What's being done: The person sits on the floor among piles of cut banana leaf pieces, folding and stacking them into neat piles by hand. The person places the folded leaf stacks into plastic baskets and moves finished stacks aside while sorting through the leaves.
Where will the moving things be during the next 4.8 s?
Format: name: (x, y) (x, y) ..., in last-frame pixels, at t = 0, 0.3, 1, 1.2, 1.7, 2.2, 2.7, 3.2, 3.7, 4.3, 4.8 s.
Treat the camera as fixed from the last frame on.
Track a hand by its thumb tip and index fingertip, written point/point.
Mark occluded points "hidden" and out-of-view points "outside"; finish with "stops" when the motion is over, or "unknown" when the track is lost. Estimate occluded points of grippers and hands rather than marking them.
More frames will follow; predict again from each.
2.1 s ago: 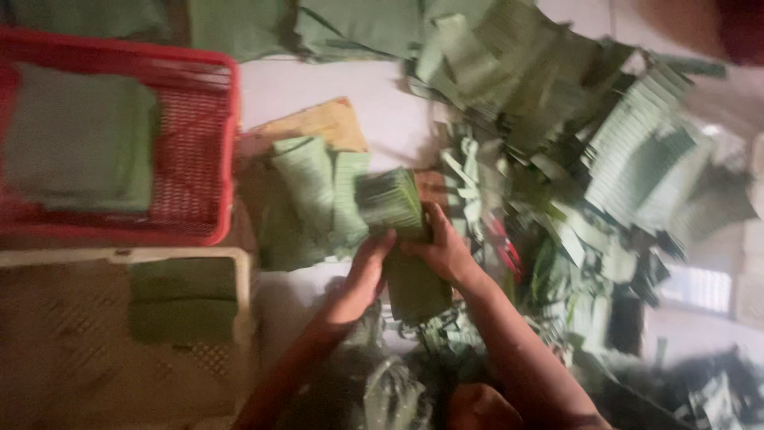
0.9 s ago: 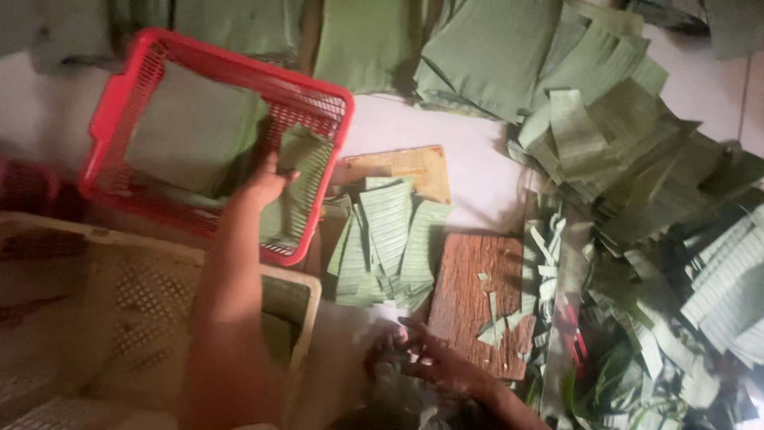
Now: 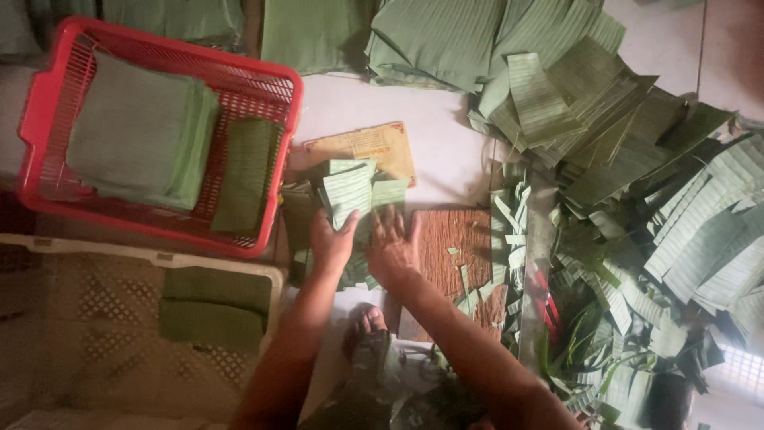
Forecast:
stack of pale banana leaf strips: (352, 209) (360, 207) (365, 213) (361, 204) (361, 211) (361, 209) (474, 219) (379, 234) (349, 206) (369, 226) (359, 231)
stack of green banana leaf strips: (298, 227) (298, 227) (298, 227) (298, 227) (298, 227) (298, 227) (333, 222) (323, 217) (304, 215) (309, 213) (311, 215)
left hand: (358, 209)/(335, 208) (358, 216)/(326, 194) (347, 201)/(331, 197) (364, 215)/(338, 204) (348, 214)/(328, 200) (360, 225)/(348, 201) (329, 233)/(285, 210) (324, 237)/(303, 220) (322, 232)/(314, 218) (342, 226)/(308, 212) (340, 229)/(290, 213)
right hand: (365, 242)/(374, 207) (380, 246)/(389, 203) (370, 225)/(375, 200) (365, 211)/(384, 184) (356, 222)/(383, 182) (366, 235)/(388, 194) (490, 250)/(501, 224) (379, 232)/(384, 215) (347, 210)/(369, 181) (368, 215)/(372, 200) (361, 223)/(388, 192)

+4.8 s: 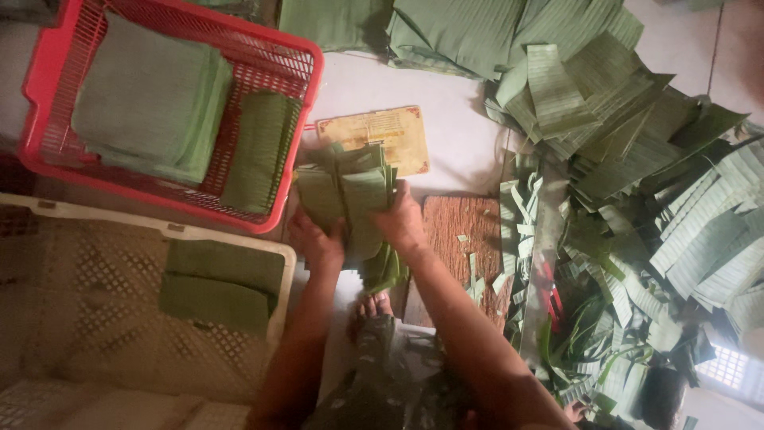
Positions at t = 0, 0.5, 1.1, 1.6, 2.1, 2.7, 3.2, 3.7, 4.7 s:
stack of pale banana leaf strips: (368, 215) (413, 244) (443, 256) (429, 251) (424, 254) (428, 257) (429, 248) stops
long metal ruler: (544, 245) (544, 245) (544, 245) (544, 245) (544, 245) (544, 245) (544, 245) (544, 245) (444, 271)
left hand: (344, 214)/(295, 195) (369, 241)/(331, 196) (433, 273)/(415, 211) (399, 245)/(406, 234) (428, 253)/(410, 198) (405, 251)/(405, 238) (403, 239)/(403, 212) (424, 225)/(434, 221) (426, 276)/(422, 223)
right hand: (367, 209)/(395, 179) (440, 259)/(446, 224) (479, 260)/(478, 238) (451, 268)/(448, 228) (446, 262)/(438, 235) (470, 281)/(477, 262) (464, 282)/(474, 264) (428, 287)/(448, 269) (453, 312)/(455, 309)

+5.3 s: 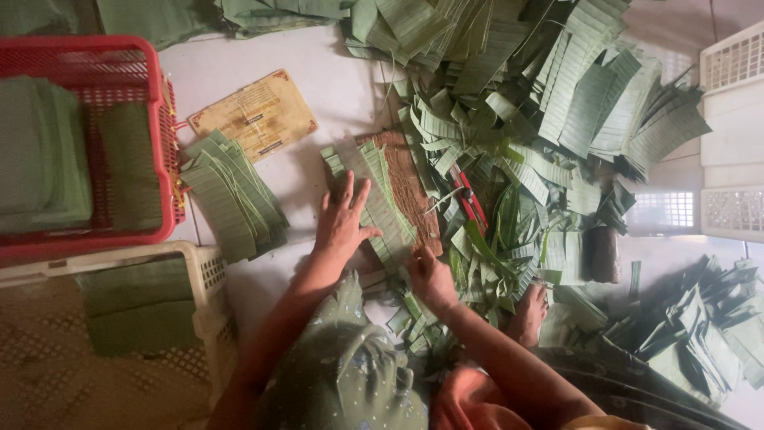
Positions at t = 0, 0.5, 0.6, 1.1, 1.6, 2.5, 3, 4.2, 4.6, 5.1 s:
long metal ruler: (388, 217) (386, 225) (386, 226) (388, 234) (383, 232) stops
red utility knife: (470, 198) (459, 189) (462, 191) (391, 190) (377, 176) (400, 201) (387, 187) (412, 240) (409, 202) (403, 204)
left hand: (382, 235)/(365, 178) (380, 233)/(359, 179) (380, 233)/(356, 177) (374, 237)/(355, 177) (378, 238)/(358, 180) (378, 232)/(355, 174) (375, 236)/(355, 180) (377, 231)/(353, 176) (370, 235)/(350, 178) (366, 234)/(351, 179)
right hand: (408, 258)/(414, 258) (459, 206)/(471, 195) (464, 206)/(475, 197) (386, 208)/(389, 190) (365, 188)/(373, 170) (391, 215)/(397, 200) (376, 195)/(374, 173) (407, 256)/(410, 244) (399, 227)/(405, 211) (391, 215)/(399, 191)

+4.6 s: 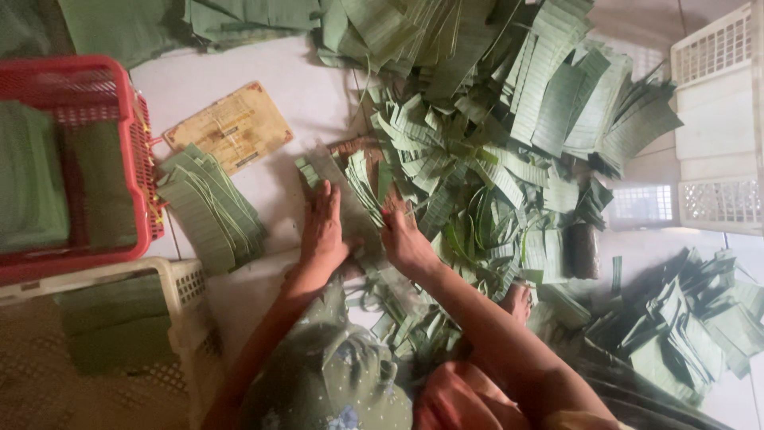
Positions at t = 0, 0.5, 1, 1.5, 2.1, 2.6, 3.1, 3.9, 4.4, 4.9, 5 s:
stack of pale banana leaf strips: (349, 209) (347, 212) (346, 214) (345, 217) (340, 220) (344, 213) (335, 204) (297, 204) (276, 186) (467, 143) (491, 150)
long metal ruler: (365, 233) (363, 231) (365, 232) (367, 234) (364, 228) (378, 216) (409, 226) stops
red utility knife: (386, 208) (379, 211) (402, 208) (375, 202) (434, 267) (452, 203) stops
left hand: (356, 240)/(333, 185) (353, 239)/(334, 186) (360, 245)/(331, 188) (358, 248)/(329, 189) (361, 249)/(324, 187) (354, 241)/(319, 187) (341, 239)/(322, 193) (288, 227)/(310, 223) (260, 183)/(256, 169) (465, 121)/(464, 94) (485, 150)/(483, 123)
right hand: (384, 232)/(389, 216) (375, 220)/(382, 196) (394, 230)/(395, 213) (370, 221)/(373, 204) (431, 275)/(436, 268) (386, 264)/(388, 233) (336, 230)/(367, 207) (306, 238)/(319, 181) (383, 246)/(381, 243) (466, 160)/(496, 97) (489, 168)/(512, 116)

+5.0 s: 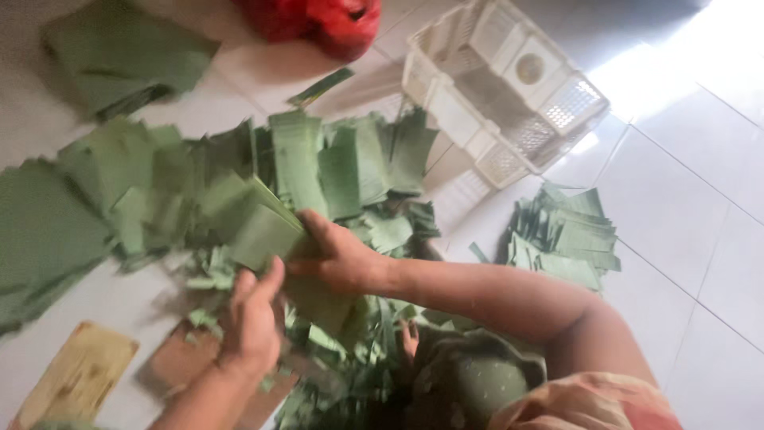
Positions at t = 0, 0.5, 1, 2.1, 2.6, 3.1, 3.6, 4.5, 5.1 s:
stack of pale banana leaf strips: (292, 251) (491, 177) (513, 146) hidden hidden hidden hidden hidden hidden
stack of green banana leaf strips: outside outside outside outside outside outside (156, 392) (215, 367) (215, 374)
white plastic basket: (504, 90) (504, 90) (499, 124) (418, 181) stops
left hand: (273, 263)/(271, 238) (312, 329)/(312, 315) (314, 345)/(316, 334) outside (142, 423)/outside (140, 416)/(137, 421) (222, 369)/(130, 385) (223, 366)/(217, 358) (270, 370)/(199, 355)
right hand: (297, 266)/(294, 216) (491, 161)/(495, 160) (512, 148)/(515, 132) (411, 131)/(406, 112) (190, 368)/(187, 367) (143, 429)/(158, 387) (260, 341)/(241, 324) (288, 348)/(256, 319) (290, 323)/(264, 309)

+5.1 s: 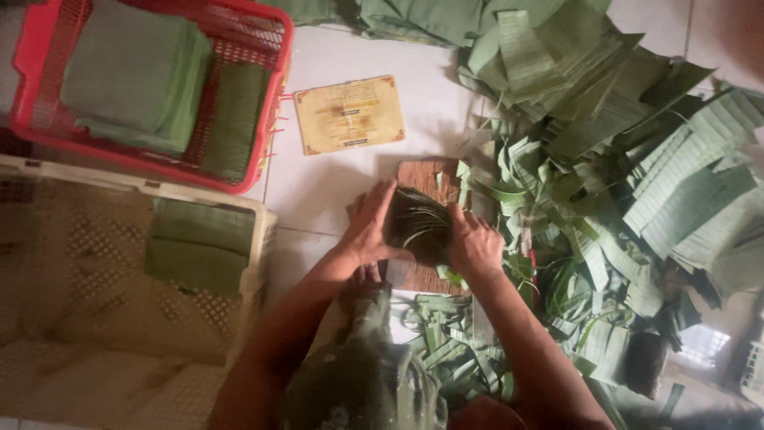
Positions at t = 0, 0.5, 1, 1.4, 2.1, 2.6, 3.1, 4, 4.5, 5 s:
long metal ruler: (481, 275) (481, 275) (481, 275) (481, 275) (481, 275) (481, 275) (446, 248) (451, 265) stops
red utility knife: (531, 263) (531, 263) (531, 263) (531, 263) (531, 263) (531, 263) (531, 263) (525, 257) (547, 257) (441, 204)
left hand: (410, 249)/(390, 182) (412, 217)/(412, 186) (396, 200)/(388, 183) (395, 199)/(396, 174) (398, 191)/(404, 161) (411, 237)/(405, 194) (412, 242)/(403, 194) (418, 252)/(401, 190) stops
right hand: (454, 237)/(453, 206) (450, 233)/(444, 210) (444, 260)/(446, 240) (447, 259)/(455, 242) (427, 262)/(432, 247) (468, 281)/(488, 269) (447, 296)/(448, 292) (508, 265)/(518, 261) (509, 260)/(532, 257) (427, 214)/(439, 210)

